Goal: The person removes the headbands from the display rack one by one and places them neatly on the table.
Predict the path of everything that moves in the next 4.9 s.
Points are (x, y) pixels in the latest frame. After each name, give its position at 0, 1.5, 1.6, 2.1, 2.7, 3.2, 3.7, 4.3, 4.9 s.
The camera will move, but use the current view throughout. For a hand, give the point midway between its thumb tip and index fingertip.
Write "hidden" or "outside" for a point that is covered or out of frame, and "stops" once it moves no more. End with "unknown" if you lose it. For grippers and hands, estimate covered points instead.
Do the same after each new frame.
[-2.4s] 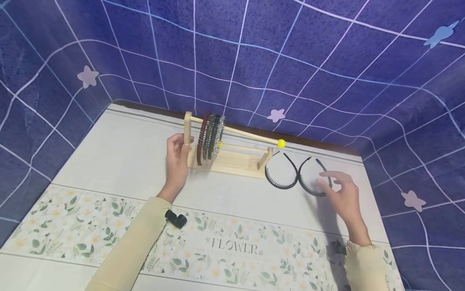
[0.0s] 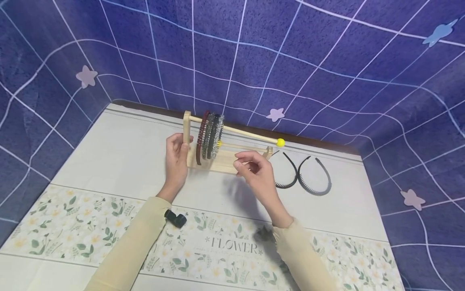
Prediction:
silver rhinestone headband: (218, 134) (218, 134) (218, 134) (219, 133) (226, 132) (234, 132) (238, 130) (242, 129) (254, 126)
right hand: (231, 160) (210, 144) (210, 144) (211, 146) (218, 142) (227, 140) (233, 138) (238, 138) (252, 134)

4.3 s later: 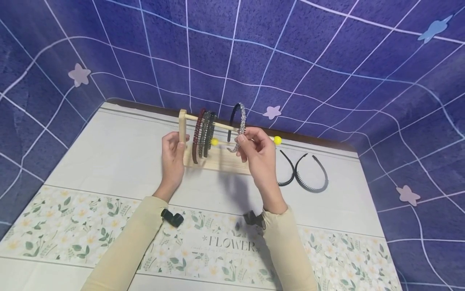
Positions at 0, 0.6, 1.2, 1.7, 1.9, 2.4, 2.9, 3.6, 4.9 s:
silver rhinestone headband: (238, 127) (251, 124) (267, 123) (279, 123) (283, 124) (287, 127) (298, 133) (308, 146) (323, 164)
right hand: (234, 136) (248, 132) (263, 129) (277, 127) (280, 127) (288, 130) (299, 137) (305, 152) (328, 178)

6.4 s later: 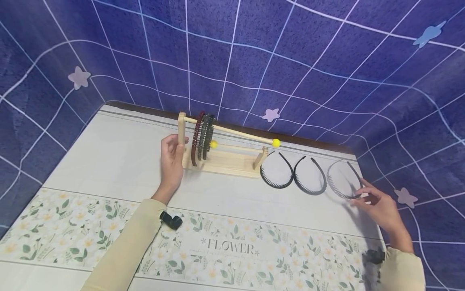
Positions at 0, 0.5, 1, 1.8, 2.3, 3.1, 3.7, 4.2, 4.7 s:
right hand: (349, 197) (349, 199) (347, 201) (347, 199) (340, 188) (306, 179) (275, 180) (248, 174) (228, 167)

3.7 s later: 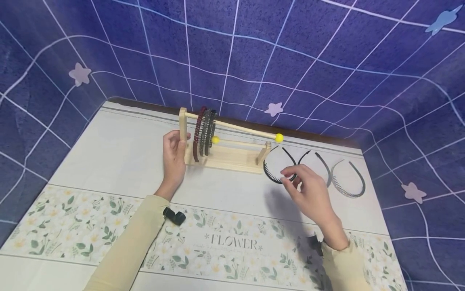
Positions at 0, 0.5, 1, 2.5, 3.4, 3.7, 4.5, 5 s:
black toothed headband: (210, 132) (210, 132) (210, 132) (210, 132) (214, 132) (218, 131) (228, 126) (232, 125)
right hand: (278, 176) (250, 170) (230, 164) (204, 140) (205, 143) (210, 144) (223, 139) (228, 137)

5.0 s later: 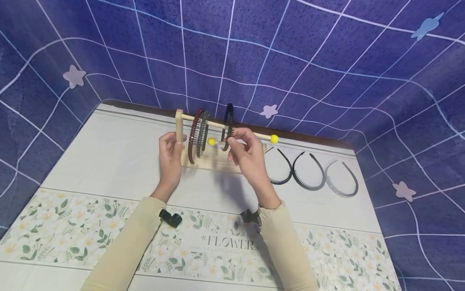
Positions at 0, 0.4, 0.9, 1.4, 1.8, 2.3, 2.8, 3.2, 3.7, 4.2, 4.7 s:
black toothed headband: (228, 126) (233, 123) (242, 122) (260, 122) (273, 122) (284, 127) (292, 133) (295, 143) (294, 153) (290, 165) (287, 175)
right hand: (225, 138) (230, 135) (240, 134) (257, 133) (271, 133) (282, 137) (288, 146) (293, 155) (296, 164) (297, 178) (295, 192)

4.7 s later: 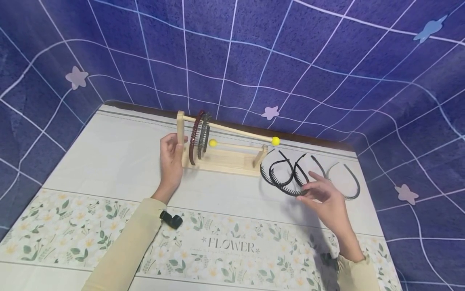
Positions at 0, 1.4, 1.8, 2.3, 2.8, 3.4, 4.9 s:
black toothed headband: (288, 177) (276, 209) stops
right hand: (296, 194) (287, 227) (285, 228) (282, 230) (282, 222) (280, 203) (235, 168)

